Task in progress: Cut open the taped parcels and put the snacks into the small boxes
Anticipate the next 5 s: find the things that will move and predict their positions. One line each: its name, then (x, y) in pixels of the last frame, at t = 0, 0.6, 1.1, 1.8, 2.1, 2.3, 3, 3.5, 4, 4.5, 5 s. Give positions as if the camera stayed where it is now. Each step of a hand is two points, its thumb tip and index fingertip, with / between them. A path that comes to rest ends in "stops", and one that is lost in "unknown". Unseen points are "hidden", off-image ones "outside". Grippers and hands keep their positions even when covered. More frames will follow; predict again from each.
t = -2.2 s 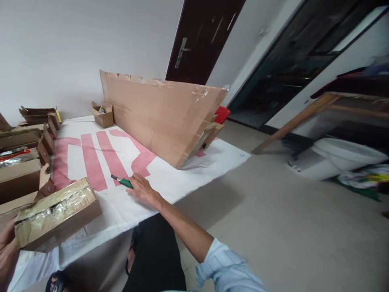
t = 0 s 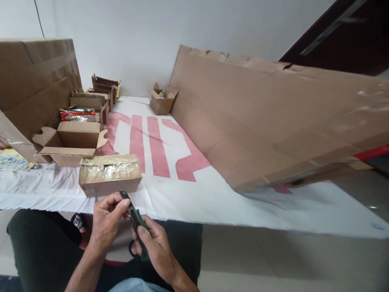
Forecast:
green utility knife: (136, 222) (148, 222) (140, 217) (128, 221) (128, 223) (128, 223) (129, 227) (127, 224) (127, 229) stops
left hand: (135, 199)/(127, 210) (125, 208)/(121, 222) (102, 231)/(101, 239) (128, 203)/(117, 215) (121, 198)/(111, 212) (119, 197)/(111, 206) (115, 204)/(108, 214) (116, 210)/(107, 215) (110, 208)/(100, 222) (107, 202)/(100, 214) (101, 210)/(98, 208)
right hand: (137, 224)/(131, 231) (149, 223)/(142, 233) (142, 215)/(136, 224) (131, 225)/(126, 234) (132, 228)/(125, 235) (132, 228)/(125, 237) (130, 231)/(128, 243) (128, 231)/(121, 232) (128, 236)/(127, 245) (128, 234)/(131, 248) (131, 236)/(132, 248)

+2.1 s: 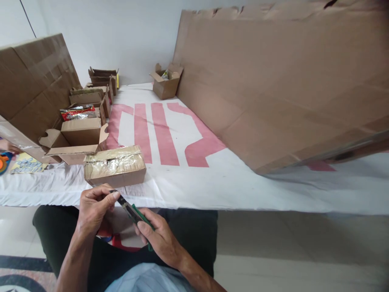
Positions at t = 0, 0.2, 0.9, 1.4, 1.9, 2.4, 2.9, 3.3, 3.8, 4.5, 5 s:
left hand: (123, 192)/(115, 205) (121, 190)/(115, 199) (118, 197)/(113, 207) (121, 203)/(113, 208) (114, 202)/(107, 215) (111, 196)/(106, 207) (106, 204)/(103, 202) (111, 204)/(102, 216) (111, 200)/(99, 215) (102, 189)/(99, 200) (98, 199)/(102, 199)
right hand: (137, 219)/(133, 225) (137, 219)/(133, 227) (136, 222)/(136, 232) (134, 222)/(128, 223) (135, 226)/(135, 234) (134, 225)/(139, 237) (137, 226)/(140, 237) (136, 228)/(135, 235) (135, 227)/(136, 237) (136, 227)/(138, 234) (141, 222)/(134, 220)

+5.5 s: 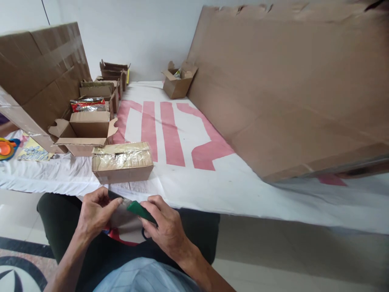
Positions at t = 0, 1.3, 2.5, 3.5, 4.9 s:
small taped cardboard parcel: (122, 163) (121, 165) (124, 168) (122, 163) (129, 168)
green utility knife: (135, 208) (155, 161) (118, 153) (184, 145) (197, 173)
left hand: (121, 198)/(110, 207) (98, 162)/(97, 160) (103, 176)/(105, 162) (104, 173)/(104, 161) (116, 177)/(108, 151)
right hand: (145, 212)/(137, 205) (159, 162)/(153, 166) (124, 152)/(125, 159) (186, 146)/(181, 148) (149, 163)/(152, 144)

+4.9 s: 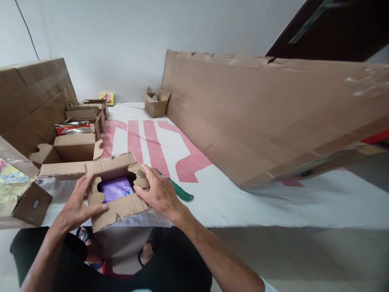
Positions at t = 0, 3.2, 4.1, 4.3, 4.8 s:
small taped cardboard parcel: (117, 191) (125, 200) (126, 192) (123, 190) (125, 193)
purple soft packet: (117, 190) (117, 195) (127, 184) (129, 177) (123, 164)
left hand: (104, 202)/(96, 174) (106, 212)/(91, 180) (92, 195)/(93, 173) (91, 189)/(92, 174) (103, 166)/(99, 149)
right hand: (137, 184)/(138, 165) (124, 190)/(127, 184) (137, 180)/(136, 162) (143, 170)/(137, 157) (139, 157)/(133, 142)

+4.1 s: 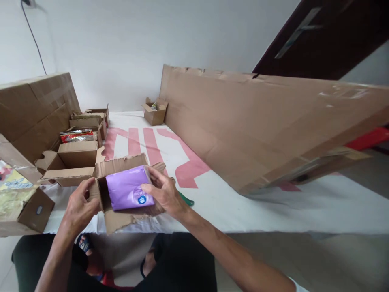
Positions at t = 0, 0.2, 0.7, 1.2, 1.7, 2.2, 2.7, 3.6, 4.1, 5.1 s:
small taped cardboard parcel: (129, 196) (125, 195) (125, 189) stops
purple soft packet: (129, 188) (132, 181) (125, 169) (117, 158) (125, 169) (121, 153) (119, 149) (118, 147) (118, 141) (153, 151)
left hand: (96, 199)/(97, 178) (95, 194)/(96, 179) (108, 171)/(103, 156) (107, 160)/(101, 148) (119, 169)/(113, 153) (117, 166)/(117, 155) (115, 160)/(117, 152) (112, 155)/(111, 144) (113, 150)/(112, 136) (84, 179)/(63, 172)
right hand: (139, 184)/(138, 168) (145, 175)/(139, 162) (141, 162)/(135, 148) (137, 163)/(135, 145) (133, 155)/(130, 146) unknown

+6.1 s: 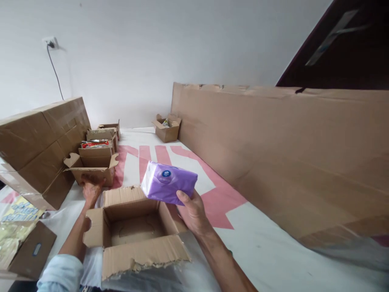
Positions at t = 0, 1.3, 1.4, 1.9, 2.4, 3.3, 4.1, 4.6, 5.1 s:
small taped cardboard parcel: (137, 229) (137, 229) (137, 229) (137, 229) (137, 229) (136, 226) (81, 193) (79, 195) hidden
green utility knife: hidden (201, 250) (201, 250) (201, 250) (201, 250) (201, 250) (201, 250) (201, 250) (195, 233)
purple soft packet: (170, 183) (161, 181) (160, 182) (140, 181) (98, 177) (96, 186) hidden hidden hidden
right hand: (175, 189)/(172, 177) (165, 188)/(170, 177) (163, 189)/(168, 177) (145, 191)/(153, 173) (122, 200)/(122, 173) (157, 204)/(147, 188) (110, 185)/(107, 172) (150, 211)/(144, 203) (196, 234)/(193, 224)

